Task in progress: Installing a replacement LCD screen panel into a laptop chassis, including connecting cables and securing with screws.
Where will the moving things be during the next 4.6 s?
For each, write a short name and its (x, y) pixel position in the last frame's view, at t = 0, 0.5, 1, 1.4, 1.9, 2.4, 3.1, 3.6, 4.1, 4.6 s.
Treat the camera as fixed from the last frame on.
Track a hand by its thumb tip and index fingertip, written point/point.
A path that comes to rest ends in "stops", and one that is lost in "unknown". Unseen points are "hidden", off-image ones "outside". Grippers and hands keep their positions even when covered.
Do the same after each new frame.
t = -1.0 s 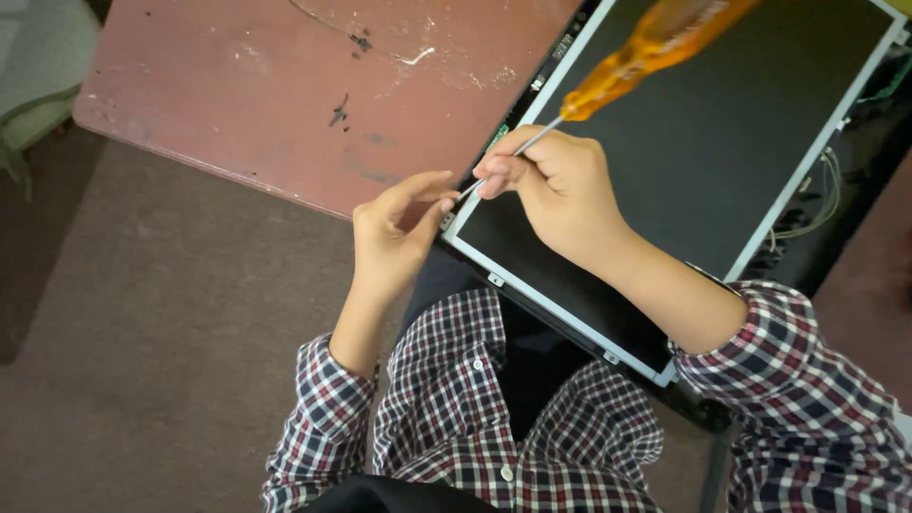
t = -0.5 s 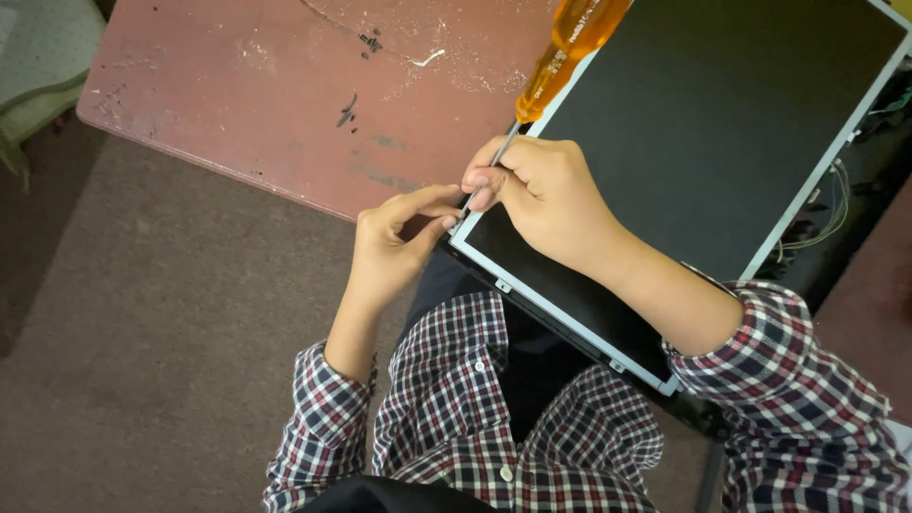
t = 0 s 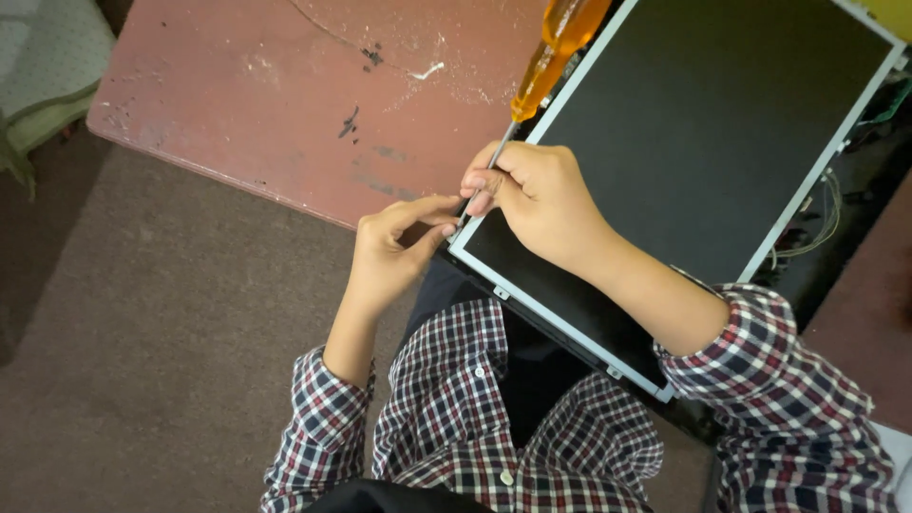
orange-handled screwdriver: (542, 76) (517, 151) (511, 217) (515, 229) (531, 221) (496, 203) (520, 183) (499, 182) (498, 200) (742, 236)
left hand: (457, 226)/(455, 197) (455, 229)/(457, 201) (471, 240)/(466, 221) (453, 228)/(470, 228) (458, 230)/(478, 232) (463, 230)/(483, 222) (466, 229)/(475, 223) (463, 220)/(469, 226) (462, 223)/(474, 230) (491, 203)/(482, 149)
right hand: (465, 170)/(465, 186) (467, 202)/(451, 221) (459, 229)/(488, 238) (481, 230)/(458, 242) (493, 222)/(469, 234) (469, 225)/(464, 214) (469, 216)/(483, 219) (459, 225)/(473, 216) (457, 226)/(479, 219) (591, 215)/(609, 225)

